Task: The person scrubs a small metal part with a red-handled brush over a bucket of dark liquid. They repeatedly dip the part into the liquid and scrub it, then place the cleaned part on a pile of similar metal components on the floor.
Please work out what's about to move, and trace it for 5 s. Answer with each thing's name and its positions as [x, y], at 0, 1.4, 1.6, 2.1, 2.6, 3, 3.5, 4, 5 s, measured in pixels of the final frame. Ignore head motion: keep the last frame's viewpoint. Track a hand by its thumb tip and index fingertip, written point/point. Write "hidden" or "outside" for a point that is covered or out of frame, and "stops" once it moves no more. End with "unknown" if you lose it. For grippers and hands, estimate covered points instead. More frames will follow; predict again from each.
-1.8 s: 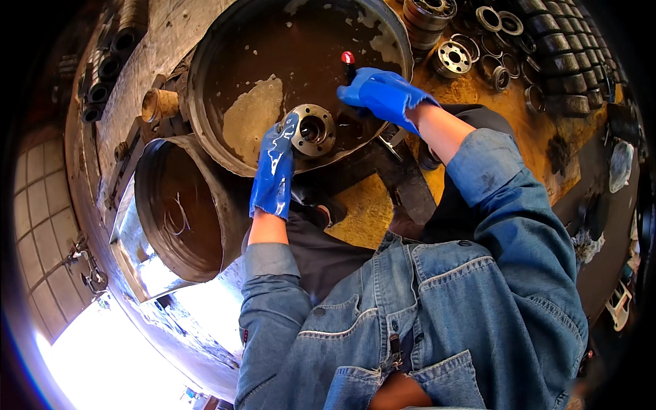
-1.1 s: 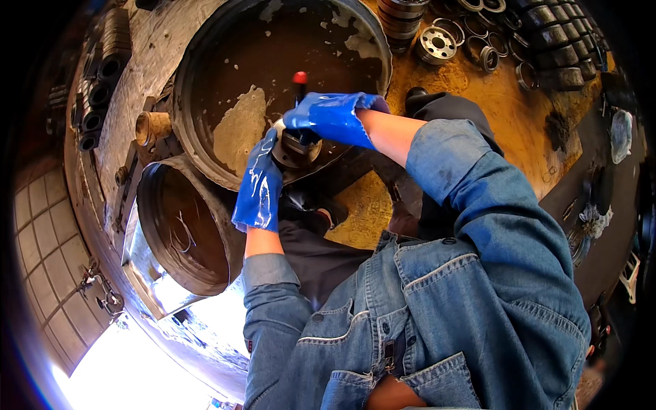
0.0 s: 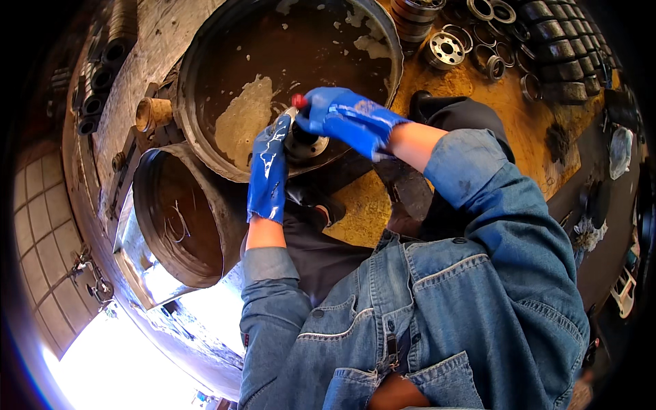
round metal part with a ring of holes: [306, 140] [310, 127] [309, 127] [307, 119] [320, 124] [319, 126] [322, 125] [318, 130] [314, 127]
brush with red-tipped black handle: [302, 113] [326, 125] [341, 87] [320, 116] [340, 62] [345, 59] [350, 67] [351, 73] [342, 71]
left hand: [287, 117]/[295, 115] [301, 109]/[300, 120] [301, 108]/[302, 115] [292, 101]/[303, 99] [295, 99]/[304, 98] [294, 99]/[303, 98] [299, 100]/[307, 98] [303, 103]/[310, 101] [325, 143]/[303, 114]
right hand: [298, 124]/[309, 116] [322, 130]/[324, 123] [331, 93]/[338, 88] [306, 135]/[314, 125] [325, 71]/[338, 70] [327, 67]/[346, 68] [334, 68]/[351, 69] [338, 73]/[351, 82] [339, 72]/[343, 74]

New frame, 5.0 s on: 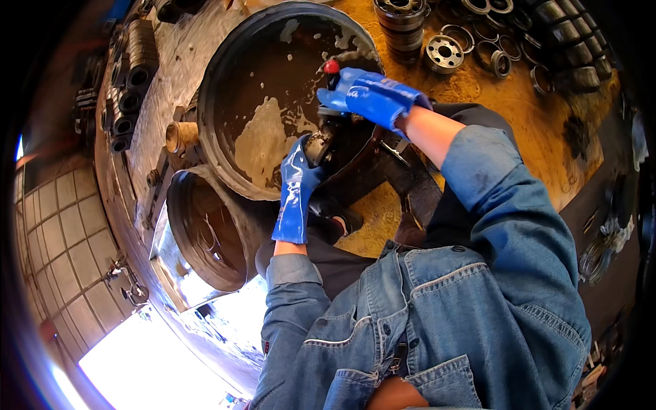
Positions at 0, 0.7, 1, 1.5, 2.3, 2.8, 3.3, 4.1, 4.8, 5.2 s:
round metal part with a ring of holes: [319, 146] [325, 145] [323, 146] [321, 150] [327, 139] [320, 147] [321, 143] [331, 126] [320, 144] [319, 146]
brush with red-tipped black handle: [332, 94] [335, 107] [333, 98] [328, 121] [337, 105] [324, 91] [335, 96] [334, 107] [332, 98] [325, 98]
left hand: [329, 160]/[309, 135] [330, 165]/[312, 135] [329, 165]/[308, 139] [326, 164]/[309, 140] [327, 157]/[310, 135] [327, 158]/[311, 140] [331, 162]/[308, 139] [328, 134]/[317, 129] [335, 159]/[313, 140] [332, 154]/[312, 137]
right hand: [328, 96]/[335, 96] [326, 112]/[339, 108] [322, 105]/[337, 101] [318, 127]/[328, 119] [322, 114]/[335, 107] [316, 100]/[322, 98] [325, 102]/[333, 98] [339, 117]/[338, 106] [319, 103]/[331, 104] [312, 108]/[324, 101]

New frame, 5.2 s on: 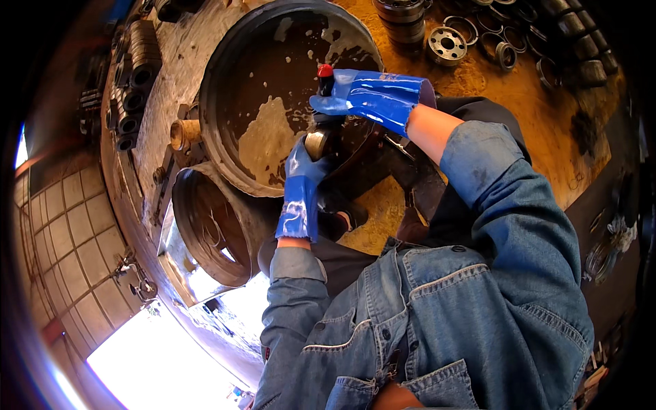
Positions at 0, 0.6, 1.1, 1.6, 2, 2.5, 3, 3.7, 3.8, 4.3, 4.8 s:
round metal part with a ring of holes: [321, 142] [320, 137] [321, 142] [325, 132] [321, 135] [323, 139] [317, 147] [309, 143] [304, 151] [312, 154] [323, 149]
brush with red-tipped black handle: [325, 95] [327, 82] [322, 92] [331, 102] [329, 77] [332, 91] [322, 107] [323, 96] [313, 114] [310, 123] [329, 107]
left hand: [334, 150]/[314, 134] [332, 150]/[315, 133] [334, 161]/[314, 140] [331, 135]/[322, 124] [328, 150]/[311, 132] [332, 157]/[317, 135] [300, 149]/[292, 142] [319, 147]/[314, 137] [316, 148]/[313, 138] [317, 154]/[315, 140] [311, 146]/[312, 137]
right hand: [312, 106]/[324, 98] [315, 94]/[328, 91] [307, 109]/[324, 103] [336, 111]/[338, 103] [315, 92]/[329, 90] [324, 97]/[336, 93] [327, 122]/[338, 122] [311, 105]/[320, 114] [305, 119]/[312, 123] [302, 131]/[311, 129] [317, 111]/[334, 121]

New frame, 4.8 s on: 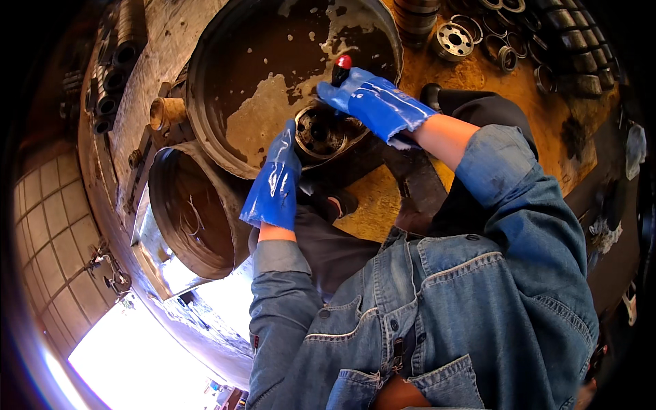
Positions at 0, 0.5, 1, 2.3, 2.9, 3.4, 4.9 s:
brush with red-tipped black handle: [336, 85] [337, 104] [340, 141] [345, 91] [360, 134] [335, 138] [333, 114]
left hand: [309, 126]/[308, 117] [305, 123]/[307, 117] [301, 120]/[308, 115] [298, 128]/[303, 120] [297, 124]/[307, 120] [296, 123]/[310, 120] [282, 116]/[304, 120]
right hand: [323, 88]/[338, 100] [326, 111]/[337, 102] [329, 139]/[328, 125] [332, 104]/[334, 106] [330, 138]/[330, 126] [324, 134]/[322, 123] [320, 132]/[317, 129]

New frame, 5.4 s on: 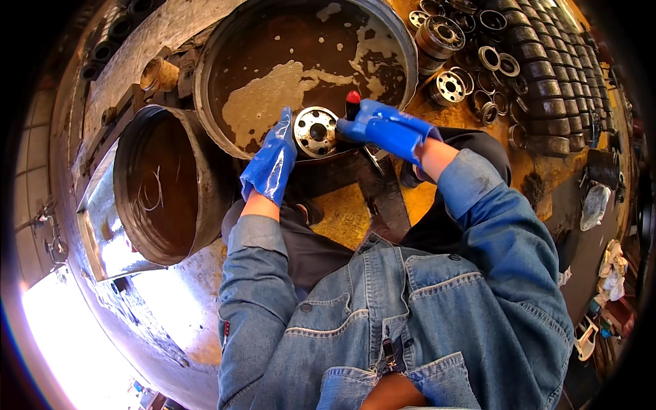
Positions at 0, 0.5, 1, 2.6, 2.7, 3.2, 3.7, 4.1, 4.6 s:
round metal part with a ring of holes: [318, 132] [320, 132] [319, 131] [319, 130] [320, 132] [318, 133] [327, 129] [304, 104] [302, 88]
brush with red-tipped black handle: [351, 118] [343, 99] [346, 115] [343, 115] [347, 112] [338, 94] [375, 86] [378, 64] [381, 57]
left hand: [285, 136]/[288, 106] [284, 134]/[287, 106] [287, 129]/[285, 108] [293, 119]/[288, 112] [290, 124]/[288, 115] [301, 123]/[311, 117] [313, 128]/[319, 125] [286, 107]/[295, 101] [288, 87]/[296, 83]
right hand: [342, 117]/[357, 120] [331, 103]/[336, 113] [334, 120]/[344, 114] [332, 117]/[340, 116] [334, 115]/[342, 115] [325, 90]/[335, 100] [365, 84]/[376, 88] [395, 31]/[401, 33] [315, 91]/[312, 111]

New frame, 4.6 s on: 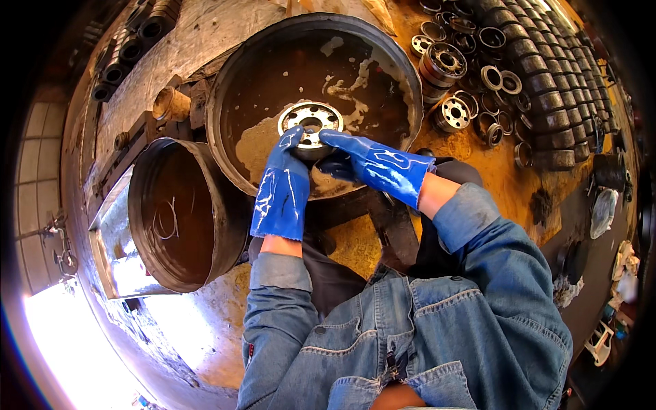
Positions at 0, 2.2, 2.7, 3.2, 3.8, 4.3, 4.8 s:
round metal part with a ring of holes: [311, 128] hidden hidden [458, 61] [461, 124] [459, 120] [458, 112]
left hand: [297, 128]/[304, 123] [308, 160]/[309, 163] [312, 163]/[309, 164] [330, 165]/[314, 160] [334, 177]/[315, 172] [335, 180]/[315, 174] [340, 176]/[319, 172]

